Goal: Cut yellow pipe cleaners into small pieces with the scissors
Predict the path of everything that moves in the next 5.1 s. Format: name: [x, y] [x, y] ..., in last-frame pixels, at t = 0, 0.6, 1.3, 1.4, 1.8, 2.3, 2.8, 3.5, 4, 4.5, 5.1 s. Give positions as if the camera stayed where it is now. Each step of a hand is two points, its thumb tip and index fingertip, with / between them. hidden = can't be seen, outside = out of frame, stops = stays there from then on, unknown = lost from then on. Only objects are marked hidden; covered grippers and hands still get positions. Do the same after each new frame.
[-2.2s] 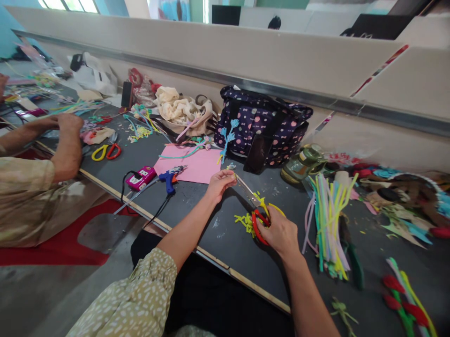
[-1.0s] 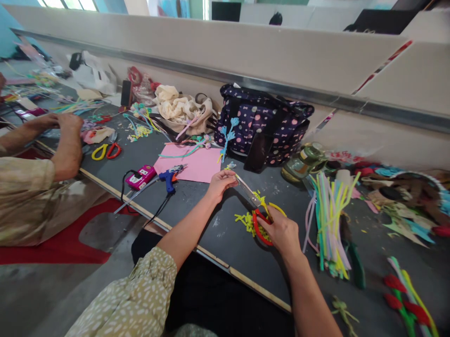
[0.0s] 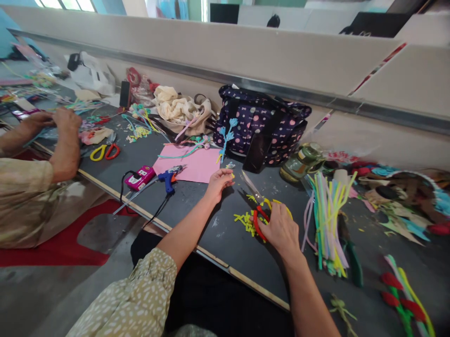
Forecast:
red and yellow handled scissors: [258, 206] [260, 205] [265, 201] [268, 200] [271, 199] [273, 198] [275, 196] [274, 198] [269, 198] stops
small yellow pipe cleaner piece: [233, 175] [234, 179] [236, 182] [238, 184] hidden hidden hidden hidden hidden hidden hidden
small yellow pipe cleaner piece: hidden hidden hidden hidden hidden hidden hidden [241, 215] hidden hidden [245, 190]
left hand: [234, 176]/[232, 173] [236, 189]/[247, 181] [234, 184]/[239, 172] [237, 186]/[240, 174] [238, 188]/[243, 177] [228, 173]/[225, 166] [236, 176]/[234, 169] [238, 218]/[238, 214] [241, 188]/[238, 186] [236, 179]/[235, 177] [243, 189]/[243, 192]
right hand: [257, 215]/[270, 205] [260, 214]/[270, 205] [266, 210]/[275, 203] [268, 209]/[278, 202] [270, 208]/[280, 202] [271, 207]/[282, 201] [273, 206]/[283, 200] [273, 206]/[284, 199] [269, 207]/[280, 199] [267, 209]/[277, 200] [266, 210]/[276, 200]

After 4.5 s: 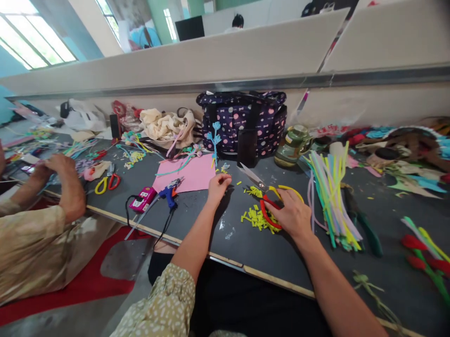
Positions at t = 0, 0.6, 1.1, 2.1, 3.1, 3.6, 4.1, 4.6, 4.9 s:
red and yellow handled scissors: [266, 192] [265, 192] [267, 192] [262, 197] [259, 198] stops
small yellow pipe cleaner piece: hidden [244, 187] [237, 183] [234, 174] [236, 178] [236, 178] [236, 178] [231, 174] [232, 174]
left hand: [231, 179]/[231, 177] [241, 187]/[242, 189] [235, 184]/[236, 186] [233, 172]/[230, 173] [236, 176]/[233, 177] stops
right hand: [267, 201]/[275, 190] [267, 202]/[274, 189] [267, 201]/[275, 190] [263, 204]/[270, 193] [261, 205]/[267, 194] [261, 206]/[267, 195] [261, 207]/[265, 196] [260, 206]/[265, 200] [260, 206]/[267, 196]

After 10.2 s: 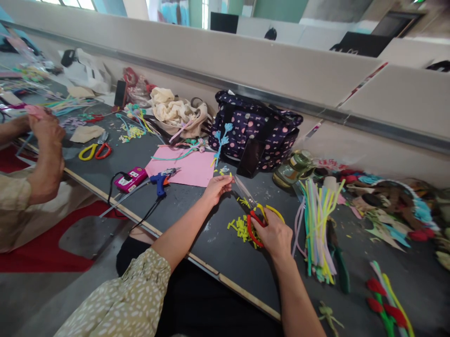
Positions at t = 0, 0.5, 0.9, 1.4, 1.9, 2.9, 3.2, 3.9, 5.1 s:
left hand: [233, 179]/[233, 179] [234, 181]/[233, 180] [237, 184]/[233, 184] [237, 184]/[233, 186] [239, 185]/[233, 188] [238, 184]/[233, 187] [236, 180]/[232, 183] [235, 178]/[231, 182] [237, 183]/[235, 184]

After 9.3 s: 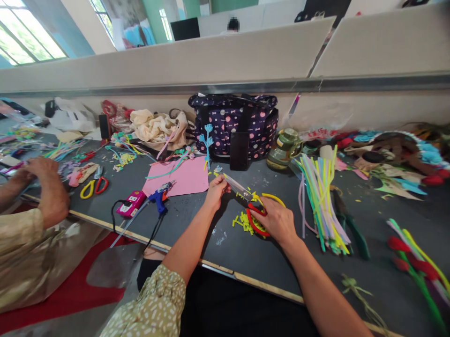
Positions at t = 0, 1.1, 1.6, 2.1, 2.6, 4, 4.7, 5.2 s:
red and yellow handled scissors: [252, 199] [252, 201] [254, 200] [253, 200] [254, 198] [264, 192] stops
left hand: [230, 181]/[228, 183] [231, 182]/[230, 184] [229, 180]/[229, 184] [223, 175]/[227, 182] [223, 177]/[226, 183] [238, 188]/[239, 193] [228, 181]/[227, 180] [248, 210]/[249, 212]
right hand: [252, 209]/[258, 199] [253, 210]/[258, 207] [253, 209]/[260, 208] [253, 210]/[260, 207] [254, 208]/[261, 203] [265, 200]/[273, 192] stops

